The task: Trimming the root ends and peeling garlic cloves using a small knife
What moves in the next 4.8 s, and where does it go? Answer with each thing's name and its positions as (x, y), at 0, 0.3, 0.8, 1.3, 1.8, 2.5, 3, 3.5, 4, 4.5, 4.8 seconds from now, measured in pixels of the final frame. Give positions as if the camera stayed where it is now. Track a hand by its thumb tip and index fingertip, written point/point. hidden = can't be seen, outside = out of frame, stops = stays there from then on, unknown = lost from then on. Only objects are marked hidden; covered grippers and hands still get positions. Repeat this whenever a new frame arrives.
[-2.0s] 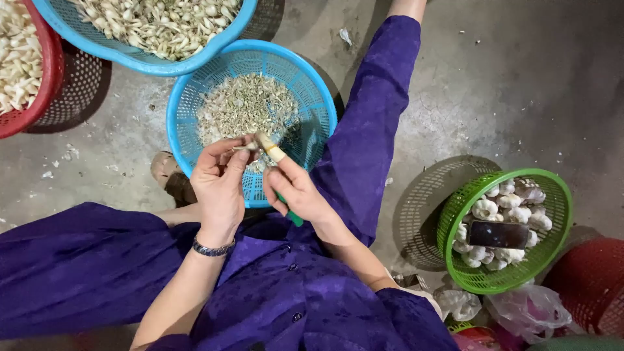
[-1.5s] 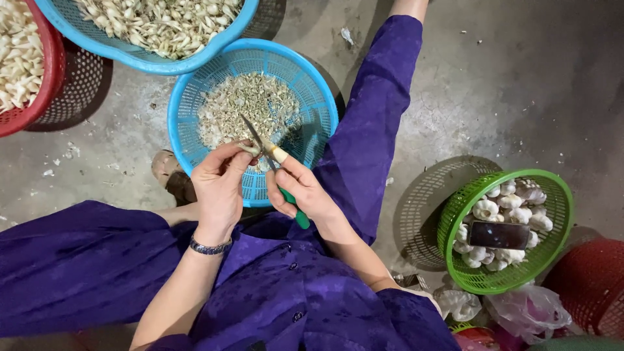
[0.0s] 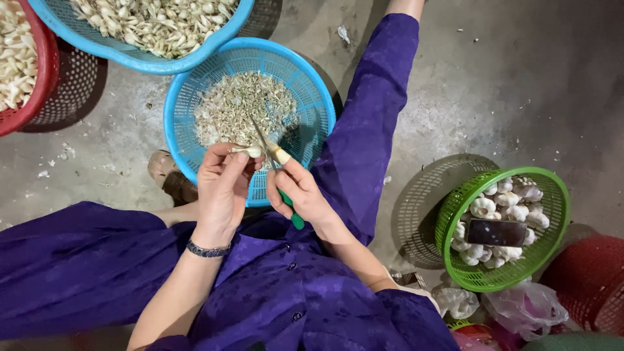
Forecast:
green-handled knife: (275, 173) (274, 171) (273, 176) (272, 176) (260, 173) (263, 157) (261, 152) (259, 163) (254, 174) stops
garlic clove: (253, 151) (252, 152) (251, 146) (253, 149) (237, 147) hidden hidden hidden hidden hidden hidden
garlic clove: hidden hidden hidden hidden hidden hidden hidden (191, 81) (231, 147) (230, 153) (233, 155)
left hand: (245, 154)/(238, 150) (245, 156)/(237, 149) (249, 153)/(240, 148) (249, 158)/(243, 153) (237, 152)/(237, 148) (103, 50)/(117, 32) (173, 50)/(171, 41) (178, 87)/(173, 85) (230, 155)/(219, 150) (232, 160)/(220, 160) (235, 163)/(225, 162)
right hand: (280, 174)/(269, 142) (281, 175)/(269, 142) (274, 181)/(266, 142) (275, 181)/(266, 143) (259, 179)/(249, 142) (258, 152)/(253, 129) (257, 150)/(251, 127) (257, 151)/(250, 117) (255, 182)/(244, 142) (256, 185)/(245, 146) (259, 183)/(249, 146)

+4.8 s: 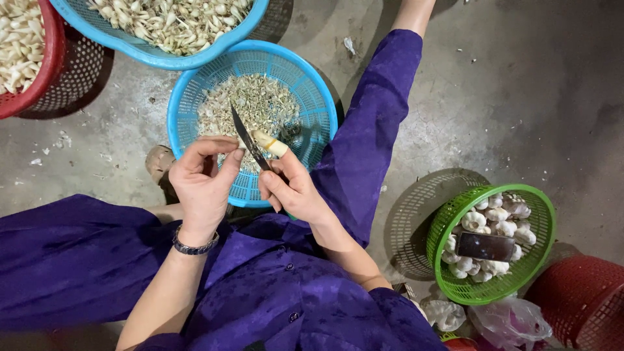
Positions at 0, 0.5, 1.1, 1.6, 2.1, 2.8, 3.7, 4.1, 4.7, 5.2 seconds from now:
green-handled knife: (265, 167) (270, 175) (265, 172) (276, 175) (279, 172) (270, 176) (277, 170) (271, 179) stops
garlic clove: (243, 143) (253, 142) (257, 141) (256, 144) (257, 149) (252, 148) (249, 150) stops
left hand: (245, 152)/(234, 150) (248, 150)/(241, 145) (243, 155)/(243, 141) (243, 157)/(240, 141) (244, 159)/(243, 144) (243, 149)/(239, 140) (251, 159)/(242, 136) (250, 162)/(246, 145) (249, 164)/(247, 147) (250, 161)/(248, 142)
right hand: (266, 173)/(259, 136) (269, 179)/(267, 131) (265, 182)/(267, 135) (277, 173)/(272, 132) (278, 177)/(270, 137) (272, 182)/(263, 142) (283, 173)/(273, 143) (273, 184)/(261, 149) (276, 183)/(261, 154) (278, 178)/(264, 150)

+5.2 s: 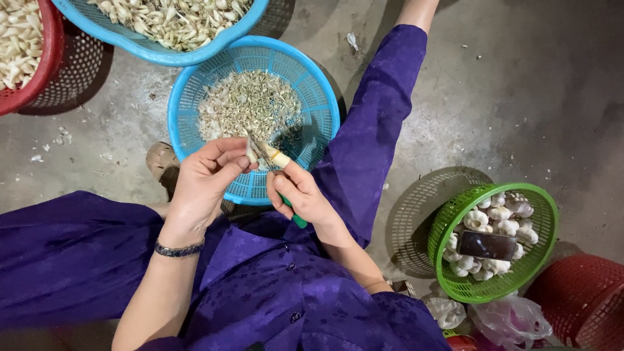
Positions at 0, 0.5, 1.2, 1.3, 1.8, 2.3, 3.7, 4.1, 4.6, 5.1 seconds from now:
green-handled knife: (275, 176) (274, 179) (268, 174) (270, 177) (271, 177) (272, 177) (278, 180) (261, 173) (280, 162) (275, 149)
garlic clove: (251, 153) (250, 148) (253, 150) (252, 150) (254, 150) (249, 151) (241, 163) hidden hidden hidden
left hand: (250, 161)/(248, 141) (249, 153)/(242, 142) (247, 158)/(240, 149) (246, 156)/(241, 149) (248, 157)/(244, 151) (244, 159)/(239, 150) (236, 173)/(242, 163) (241, 165)/(238, 169) (53, 15)/outside (152, 17)/(147, 2)
right hand: (278, 178)/(264, 149) (275, 178)/(267, 135) (271, 181)/(262, 142) (274, 179)/(263, 143) (274, 181)/(265, 142) (276, 181)/(264, 148) (279, 174)/(266, 140) (262, 181)/(254, 151) (276, 152)/(279, 122) (274, 149)/(271, 121)

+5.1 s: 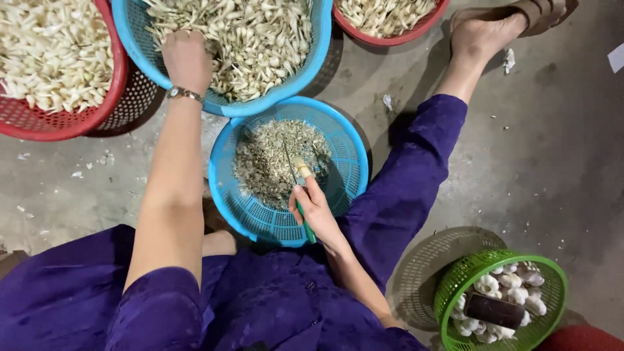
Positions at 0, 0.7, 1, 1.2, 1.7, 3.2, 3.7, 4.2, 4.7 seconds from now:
green-handled knife: (296, 187) (302, 217) (303, 222) (301, 220) (306, 223) (304, 223) (300, 220) (309, 223) (302, 220)
garlic clove: hidden (278, 186) (282, 197) (282, 198) (289, 198) (294, 193) stops
left hand: (199, 54)/(198, 42) (280, 190)/(279, 181) (283, 198)/(280, 192) (282, 199)/(279, 194) (286, 204)/(283, 195) (283, 200)/(280, 190) stops
right hand: (296, 188)/(296, 161) (302, 224)/(304, 181) (301, 232)/(302, 191) (301, 230)/(301, 192) (308, 217)/(307, 184) (306, 228)/(306, 189) (302, 231)/(305, 192) (314, 220)/(314, 185) (305, 224)/(307, 187)

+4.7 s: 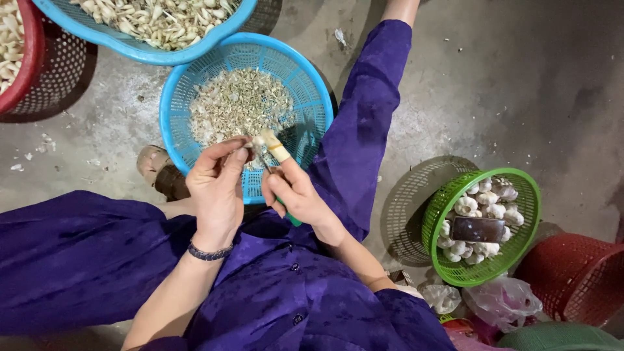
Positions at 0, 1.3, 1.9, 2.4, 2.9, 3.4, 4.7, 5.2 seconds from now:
green-handled knife: (269, 174) (275, 177) (265, 172) (272, 179) (281, 163) (271, 168) (265, 171) (268, 176)
garlic clove: (255, 142) (254, 146) (250, 145) (253, 145) (252, 145) (245, 148) (247, 157) (241, 156)
left hand: (243, 152)/(237, 142) (244, 154)/(238, 144) (242, 155)/(236, 144) (246, 152)/(241, 144) (243, 154)/(240, 142) (236, 150)/(235, 135) (245, 161)/(245, 147) (247, 165)/(238, 152)
right hand: (273, 178)/(267, 137) (277, 177)/(274, 135) (269, 181)/(265, 140) (273, 183)/(269, 134) (283, 166)/(276, 130) (276, 169)/(268, 136) (271, 178)/(258, 145) (271, 175)/(259, 143)

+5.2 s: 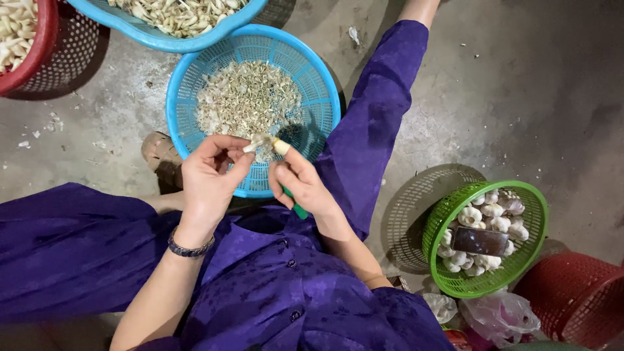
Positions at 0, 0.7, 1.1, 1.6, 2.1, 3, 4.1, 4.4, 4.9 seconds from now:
green-handled knife: (276, 170) (274, 173) (274, 174) (268, 165) (270, 146) (268, 144) (268, 185) stops
garlic cloves with skin: hidden hidden hidden hidden hidden (221, 64) (226, 169) (223, 173) (221, 175)
left hand: (255, 157)/(248, 143) (253, 157)/(244, 143) (250, 159)/(241, 149) (247, 149)/(241, 150) (34, 16)/outside (213, 72)/(212, 55) (250, 166)/(250, 155) (250, 172)/(245, 161) (248, 174)/(243, 166)
right hand: (279, 169)/(270, 135) (271, 179)/(260, 138) (277, 174)/(265, 135) (272, 170)/(262, 136) (265, 135)/(266, 110) (263, 142)/(262, 103) (271, 195)/(265, 152) (271, 198)/(263, 158) (271, 200)/(262, 162)

